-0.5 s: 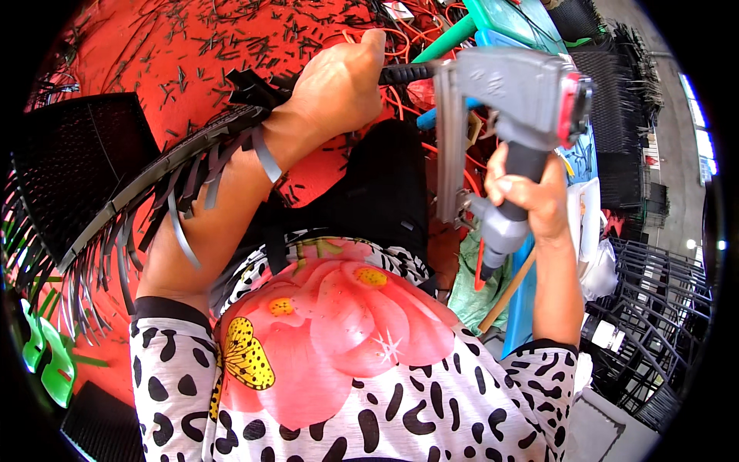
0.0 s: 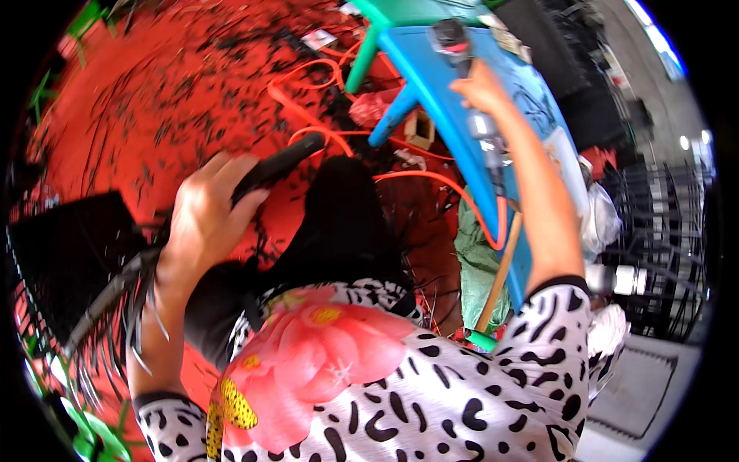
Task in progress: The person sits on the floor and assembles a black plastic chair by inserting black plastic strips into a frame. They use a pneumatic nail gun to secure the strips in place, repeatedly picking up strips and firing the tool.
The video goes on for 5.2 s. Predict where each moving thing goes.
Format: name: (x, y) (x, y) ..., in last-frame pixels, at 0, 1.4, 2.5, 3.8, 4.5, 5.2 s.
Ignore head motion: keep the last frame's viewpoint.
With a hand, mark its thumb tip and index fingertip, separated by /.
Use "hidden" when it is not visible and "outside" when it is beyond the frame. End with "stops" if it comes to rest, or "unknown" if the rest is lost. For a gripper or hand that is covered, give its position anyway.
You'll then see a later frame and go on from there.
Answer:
gray pneumatic nail gun: (471, 90) (421, 85) stops
black woven chair frame: (121, 263) (102, 204) (116, 217) (103, 254) (120, 265) (122, 258)
yellow-handled pliers: hidden (468, 66) (245, 108) (491, 139) stops
black plastic strip: hidden hidden hidden (262, 149) (275, 139) (253, 132)
left hand: (254, 195)/(251, 161) (221, 134)/(224, 106) (229, 138)/(229, 106) (190, 134)/(184, 94) (264, 175)/(249, 170) (260, 181)/(247, 169)
right hand: (446, 84)/(464, 75) (457, 73)/(466, 49) (304, 105)/(280, 65) (250, 163)/(251, 152) (270, 160)/(291, 188) (218, 104)/(242, 101)

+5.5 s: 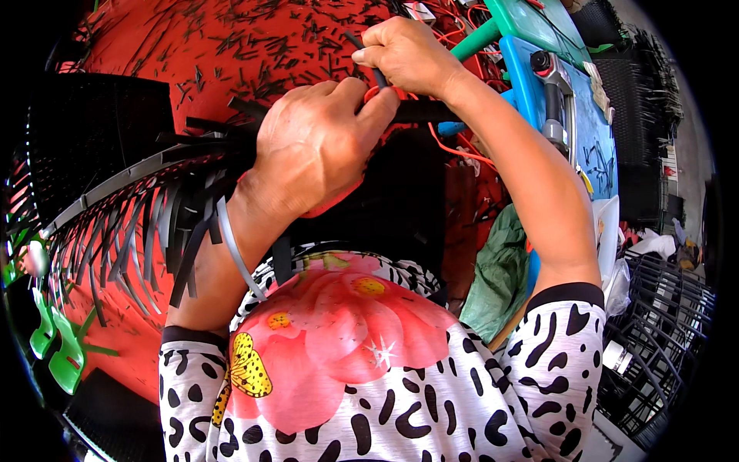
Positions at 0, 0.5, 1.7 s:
left hand: (361, 124)/(380, 95) (357, 117)/(383, 88) (345, 113)/(381, 87)
right hand: (349, 53)/(387, 60) (385, 71)/(354, 50) (386, 91)/(389, 70)

